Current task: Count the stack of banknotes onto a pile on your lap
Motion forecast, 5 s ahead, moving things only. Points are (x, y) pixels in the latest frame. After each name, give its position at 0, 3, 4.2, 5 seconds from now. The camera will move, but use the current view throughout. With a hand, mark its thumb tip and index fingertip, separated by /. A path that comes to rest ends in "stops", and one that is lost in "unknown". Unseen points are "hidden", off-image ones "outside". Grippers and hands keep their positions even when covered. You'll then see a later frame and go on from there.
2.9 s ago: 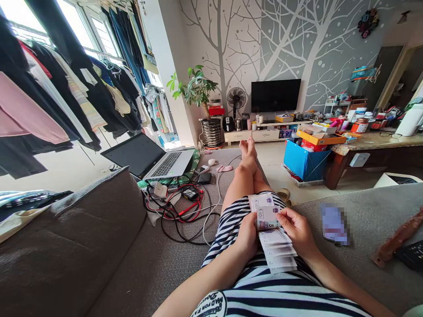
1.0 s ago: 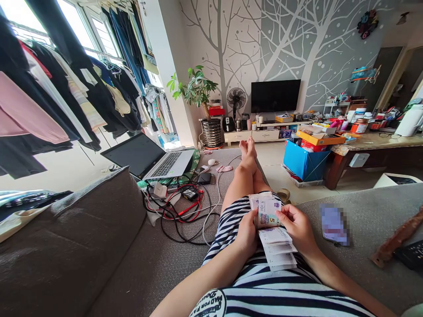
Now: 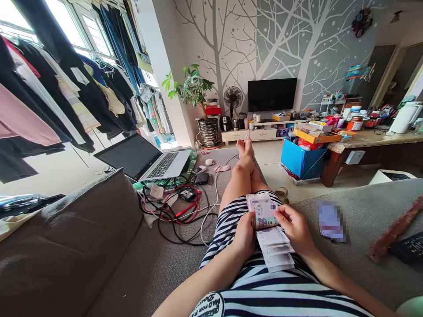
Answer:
right hand: (274, 211)/(274, 219) (274, 208)/(282, 222) stops

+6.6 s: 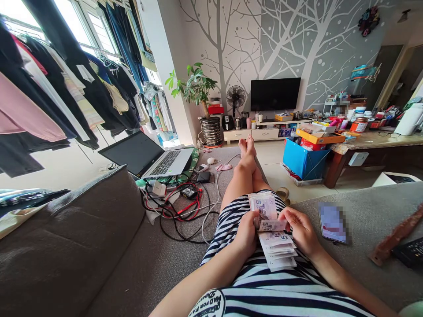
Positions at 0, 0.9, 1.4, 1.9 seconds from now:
right hand: (283, 210)/(283, 227) (277, 209)/(284, 222) (275, 207)/(279, 218) (274, 209)/(280, 219)

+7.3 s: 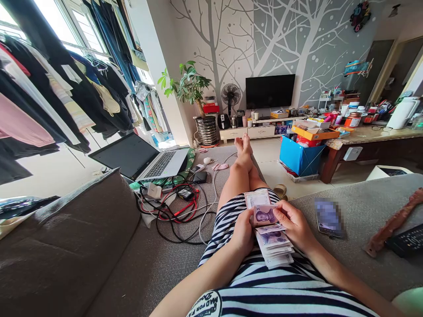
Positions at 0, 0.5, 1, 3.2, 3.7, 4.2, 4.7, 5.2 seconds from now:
right hand: (273, 208)/(272, 217) (274, 210)/(277, 225) (271, 207)/(278, 221) (271, 210)/(274, 221) (272, 209)/(275, 223) (275, 209)/(275, 223) (270, 207)/(278, 220) (271, 211)/(280, 223)

